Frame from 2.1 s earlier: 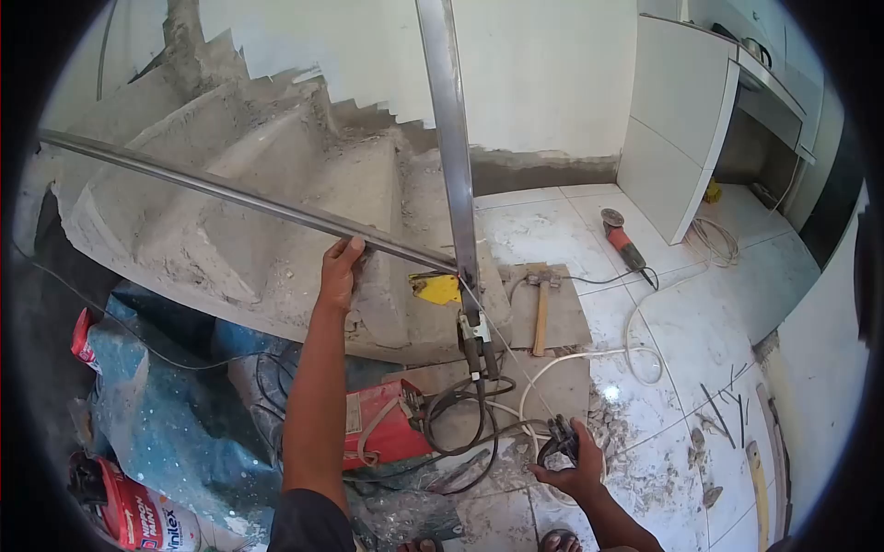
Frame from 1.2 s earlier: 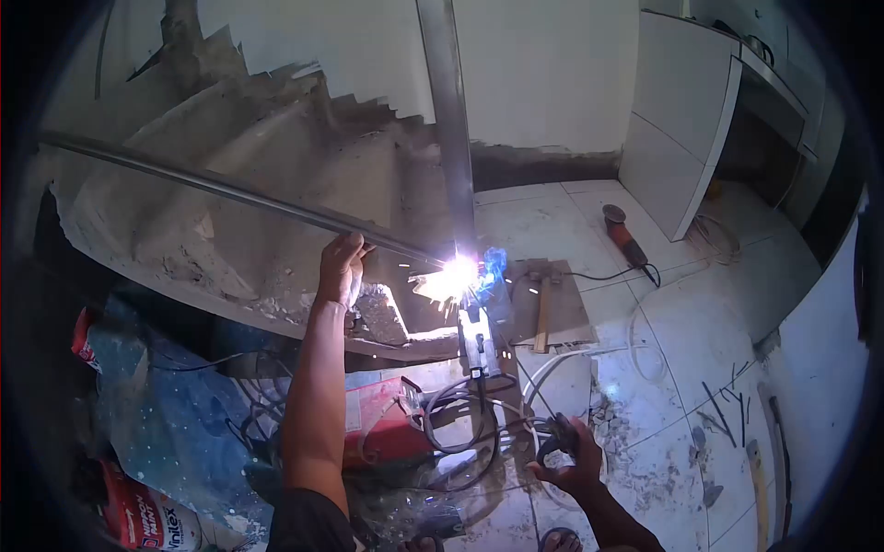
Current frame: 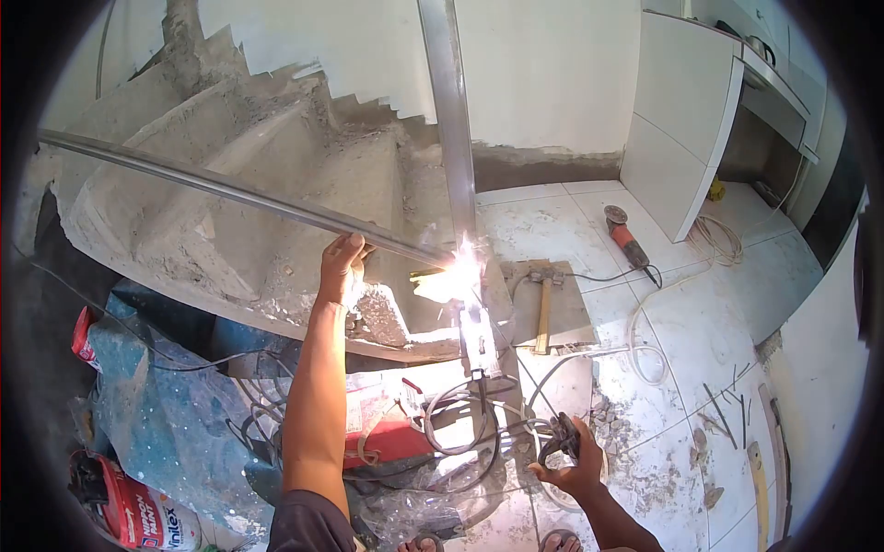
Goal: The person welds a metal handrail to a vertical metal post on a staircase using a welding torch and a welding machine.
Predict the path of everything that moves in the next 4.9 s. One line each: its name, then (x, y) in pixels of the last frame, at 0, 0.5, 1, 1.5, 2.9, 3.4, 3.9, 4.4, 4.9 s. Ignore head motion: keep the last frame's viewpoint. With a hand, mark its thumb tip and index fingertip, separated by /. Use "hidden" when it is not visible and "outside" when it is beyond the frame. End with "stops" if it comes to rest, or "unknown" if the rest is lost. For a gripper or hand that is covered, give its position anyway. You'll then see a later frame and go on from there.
black welding torch (electrode holder with rod): (565, 437) (567, 440) (564, 436) (566, 440) (553, 441) (565, 438) (599, 416) (562, 442) (562, 436)
right hand: (530, 469)/(575, 420) (532, 473)/(576, 421) (531, 471)/(574, 419) (529, 476)/(575, 419) (536, 464)/(573, 420) (532, 470)/(580, 417) (561, 451)/(595, 416) (525, 476)/(571, 423) (526, 468)/(574, 417)

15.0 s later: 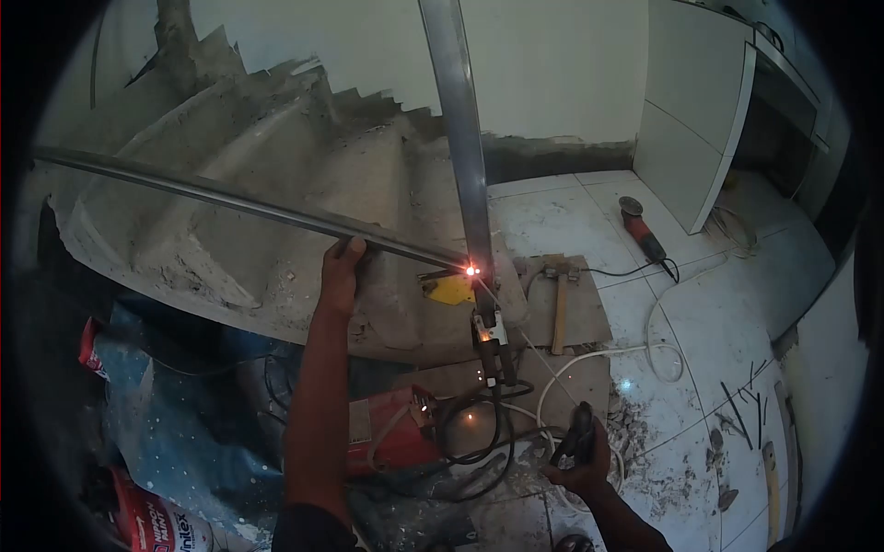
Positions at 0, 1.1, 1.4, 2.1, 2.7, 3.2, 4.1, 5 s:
black welding torch (electrode holder with rod): (579, 435) (582, 439) (579, 432) (576, 428) (578, 430) (574, 430) (588, 439) (646, 440)
right hand: (537, 472)/(590, 416) (540, 475)/(578, 424) (535, 461)/(576, 410) (535, 469)/(584, 410) (533, 470)/(588, 412) (536, 470)/(582, 411) (547, 476)/(598, 421) (634, 448)/(644, 434)

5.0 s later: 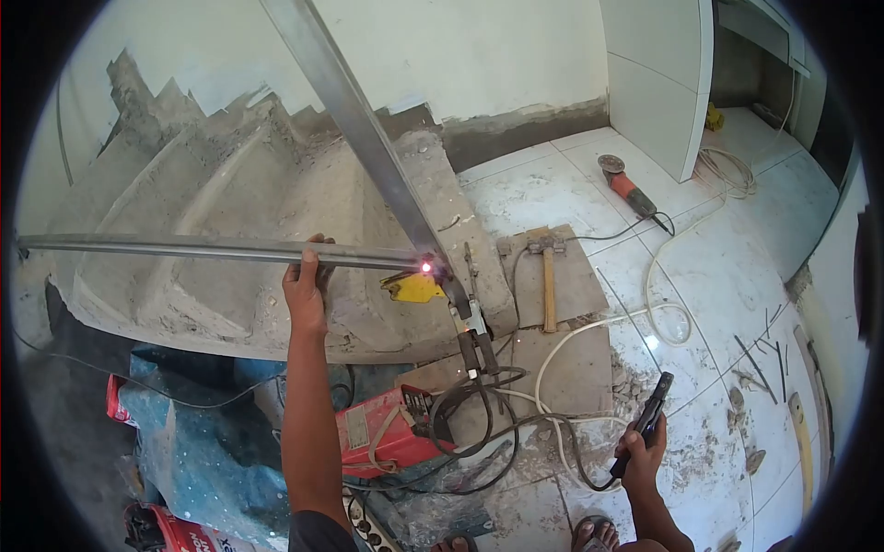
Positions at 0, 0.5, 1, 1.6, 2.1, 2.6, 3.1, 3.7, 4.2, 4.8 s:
black welding torch (electrode holder with rod): (646, 418) (707, 420) hidden outside (525, 13) (499, 152) (498, 174) (493, 178) (478, 142) (401, 62)
left hand: (310, 247)/(320, 238) (319, 299)/(325, 298) outside/(500, 537) (705, 184)/(626, 180) (554, 276)/(542, 305) (201, 215)/(202, 266) (226, 226)/(225, 250) (228, 230)/(219, 253) (227, 222)/(224, 244) unknown
right hand: (631, 430)/(646, 411) (732, 389)/(701, 406) unknown

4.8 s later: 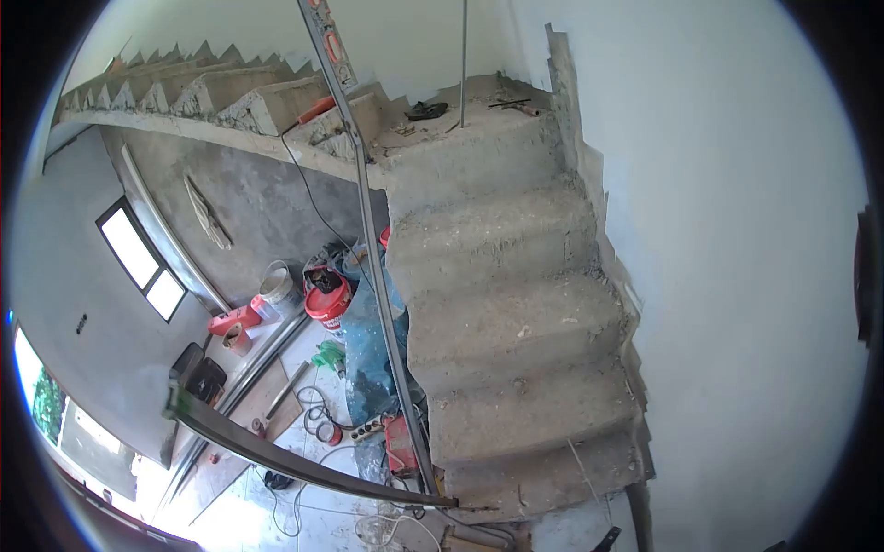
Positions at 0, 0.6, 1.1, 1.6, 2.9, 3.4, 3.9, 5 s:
black welding torch (electrode holder with rod): (571, 505) (591, 443) (573, 378) hidden (654, 427) (628, 467) (573, 475) (542, 514)
thin spare welding rod: hidden hidden hidden (409, 133) (457, 389) (474, 491) (438, 509) (440, 510)

